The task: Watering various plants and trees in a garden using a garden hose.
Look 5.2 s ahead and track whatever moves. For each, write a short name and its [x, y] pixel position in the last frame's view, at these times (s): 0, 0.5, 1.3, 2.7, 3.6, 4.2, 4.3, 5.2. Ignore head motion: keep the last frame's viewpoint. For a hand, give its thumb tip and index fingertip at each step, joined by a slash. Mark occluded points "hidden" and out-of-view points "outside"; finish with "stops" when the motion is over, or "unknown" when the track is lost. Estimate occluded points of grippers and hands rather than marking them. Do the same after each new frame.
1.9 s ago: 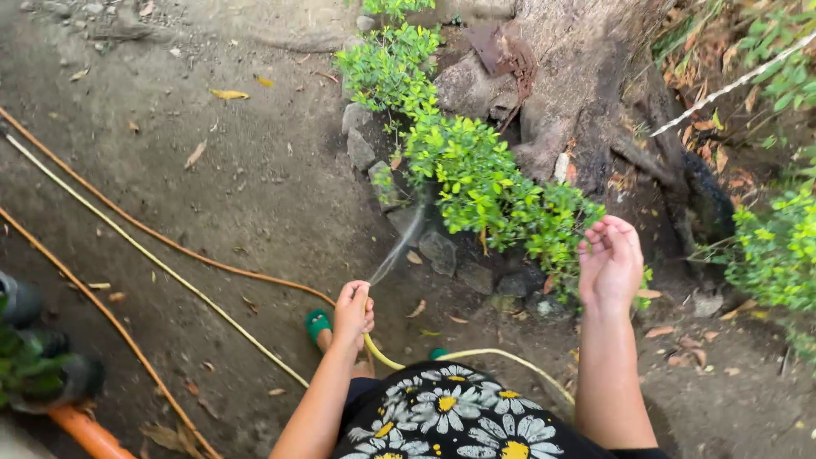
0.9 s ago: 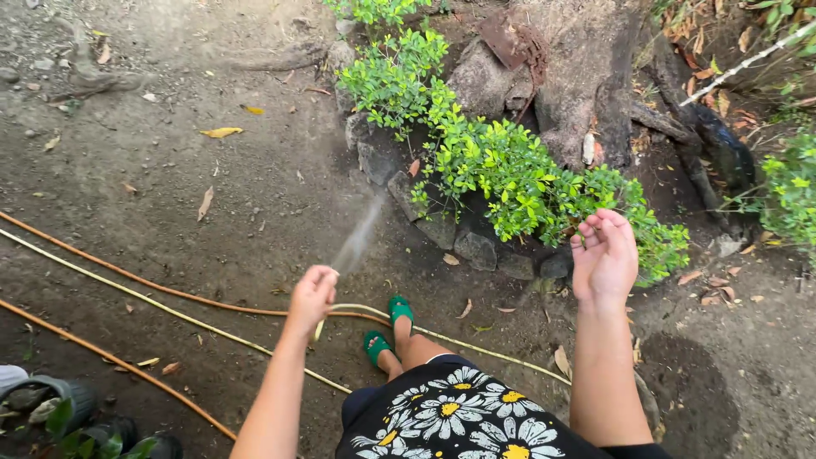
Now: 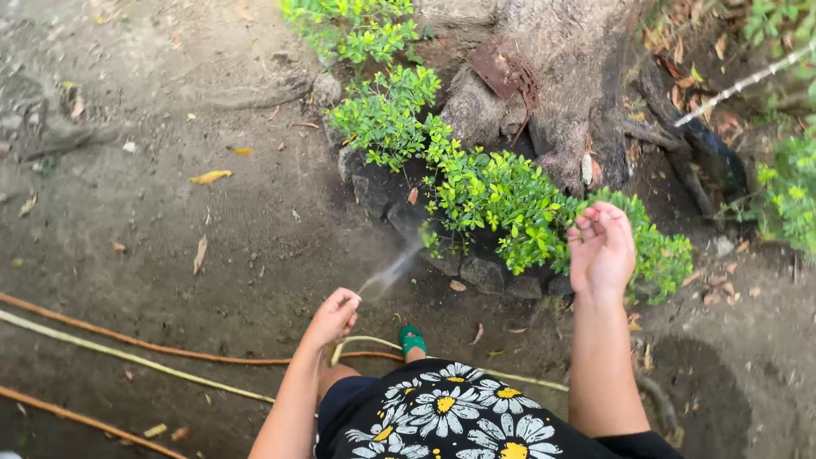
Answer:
yellow garden hose: [349, 339] [287, 330] [299, 366] [272, 347] [159, 238] [148, 265] [150, 266] [160, 247]
left hand: [354, 299]/[355, 300] [308, 271]/[309, 273] [335, 309]/[334, 311] [274, 272]/[276, 277] [155, 165]/[141, 167] [181, 197]/[183, 200] [176, 194]/[177, 198] [194, 191]/[193, 192]
right hand: [603, 213]/[601, 205] [565, 281]/[566, 274] [572, 405]/[575, 395] [533, 372]/[535, 362] [434, 255]/[435, 247] [418, 228]/[421, 219] [420, 231]/[422, 223] [428, 217]/[429, 210]

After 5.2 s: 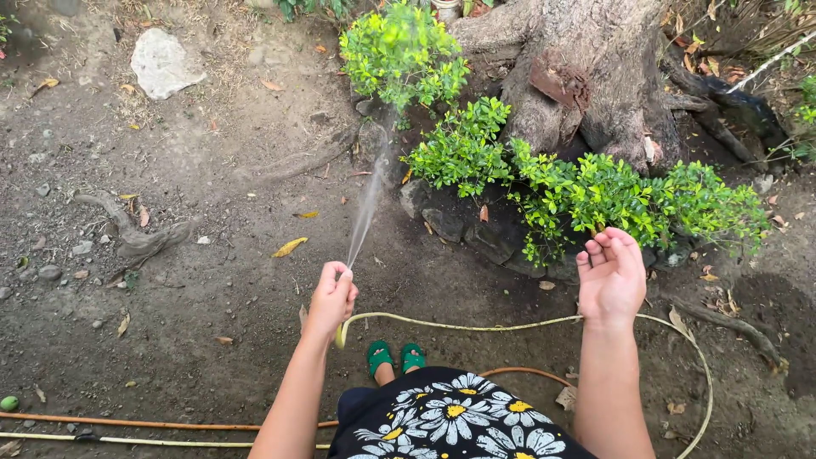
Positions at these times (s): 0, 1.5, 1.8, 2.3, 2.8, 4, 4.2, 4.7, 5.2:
yellow garden hose: [342, 335] [343, 354] [343, 351] [345, 351] [347, 345] [405, 335] [415, 335] [414, 334] [411, 345]
left hand: [349, 273]/[348, 274] [353, 285]/[352, 287] [353, 281]/[352, 283] [352, 279]/[351, 282] [355, 277]/[354, 279] [399, 309]/[397, 310] [410, 321]/[407, 323] [405, 328]/[402, 328] [399, 316]/[396, 319]
right hand: [618, 240]/[614, 232] [630, 253]/[627, 245] [634, 257]/[629, 249] [632, 260]/[628, 252] [632, 257]/[628, 249] [645, 269]/[642, 260] [642, 267]/[638, 259] [626, 263]/[622, 255] [626, 248]/[621, 241]

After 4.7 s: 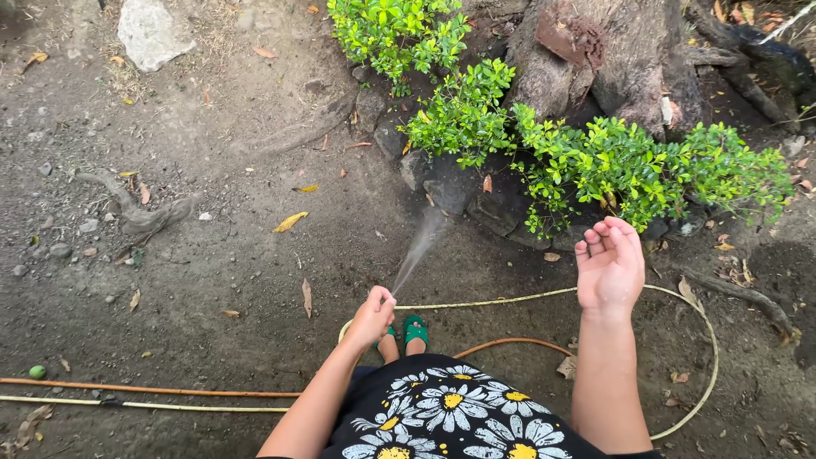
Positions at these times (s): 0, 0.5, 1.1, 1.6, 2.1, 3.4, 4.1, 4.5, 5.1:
yellow garden hose: [403, 307] [400, 318] [330, 290] [295, 229] [282, 207] [252, 230] [193, 185] [24, 148] [46, 140]
left hand: [394, 302]/[391, 302] [388, 290]/[385, 292] [331, 217]/[329, 218] [292, 145]/[292, 149] [280, 123]/[281, 129] [213, 151]/[218, 158] [176, 105]/[179, 111] outside [52, 64]/[59, 74]
right hand: [617, 230]/[613, 221] [616, 214]/[612, 208] [594, 196]/[592, 188] [547, 192]/[547, 183] [530, 177]/[531, 169] [478, 12]/[474, 5] [415, 32]/[414, 24] [345, 36]/[347, 28] [303, 23]/[305, 16]

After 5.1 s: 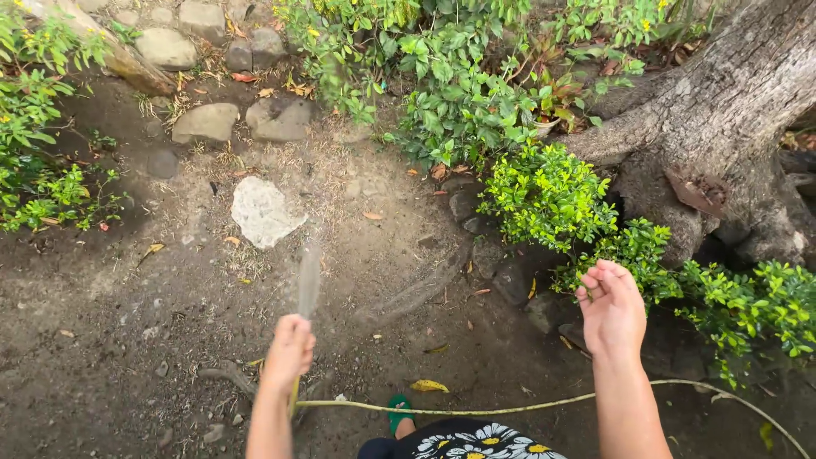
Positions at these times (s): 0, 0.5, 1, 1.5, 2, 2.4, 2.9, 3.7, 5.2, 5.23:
yellow garden hose: [306, 403] [372, 416] [382, 424] [361, 427] [321, 416] [302, 419] [300, 423] [302, 426] [309, 445] [309, 445]
left hand: [306, 323]/[308, 329] [358, 342]/[354, 345] [364, 357]/[360, 358] [349, 346]/[344, 348] [328, 336]/[325, 337] [311, 337]/[308, 339] [300, 338]/[299, 341] [302, 336]/[302, 338] [323, 357]/[321, 360] [323, 358]/[322, 361]
right hand: [607, 273]/[604, 266] [648, 298]/[642, 290] [653, 302]/[647, 293] [650, 315]/[643, 305] [635, 335]/[630, 325] [602, 342]/[599, 331] [598, 352]/[593, 341] [601, 360]/[597, 349] [623, 383]/[619, 372] [623, 384]/[619, 373]

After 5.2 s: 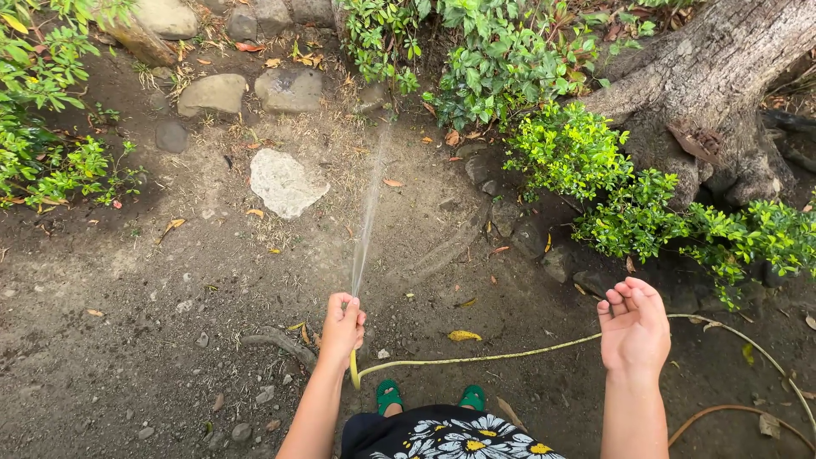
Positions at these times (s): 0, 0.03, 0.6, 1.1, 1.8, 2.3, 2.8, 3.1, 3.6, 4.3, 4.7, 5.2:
yellow garden hose: [356, 376] [356, 376] [360, 373] [364, 375] [365, 374] [365, 374] [370, 371] [372, 369] [375, 364] [415, 360] [434, 369] [466, 390]
left hand: [357, 300]/[355, 303] [357, 301]/[355, 303] [360, 301]/[358, 303] [363, 302]/[361, 304] [365, 302]/[363, 305] [365, 302]/[362, 303] [389, 304]/[386, 304] [393, 303]/[389, 304] [391, 299]/[388, 300] [428, 321]/[424, 320] [439, 342]/[434, 341] [463, 370]/[457, 370]
right hand: [638, 290]/[633, 281] [638, 291]/[634, 282] [640, 293]/[635, 285] [640, 298]/[637, 291] [640, 302]/[635, 294] [640, 301]/[636, 292] [641, 299]/[637, 291] [647, 304]/[642, 295] [652, 309]/[648, 300] [672, 361]/[667, 351] [690, 402]/[686, 393] [729, 433]/[723, 421]

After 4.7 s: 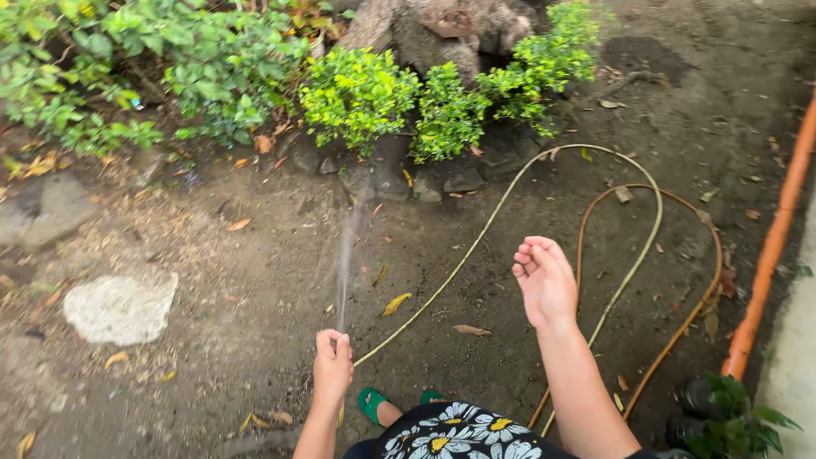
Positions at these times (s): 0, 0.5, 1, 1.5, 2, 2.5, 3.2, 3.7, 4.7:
yellow garden hose: [360, 362] [395, 358] [418, 363] [411, 395] [400, 420] [374, 441] [354, 453] [352, 449] [355, 456]
left hand: [349, 337]/[345, 340] [381, 345]/[377, 348] [384, 337]/[382, 341] [376, 345]/[376, 343] [377, 369]/[376, 366] [357, 385]/[357, 383] [343, 392]/[343, 390] stops
right hand: [536, 247]/[530, 242] [575, 248]/[568, 242] [591, 235]/[583, 228] [580, 219]/[570, 213] [549, 221]/[540, 214] [529, 245]/[519, 238] [514, 273]/[507, 264] [518, 277]/[510, 269] [512, 272]/[503, 265]

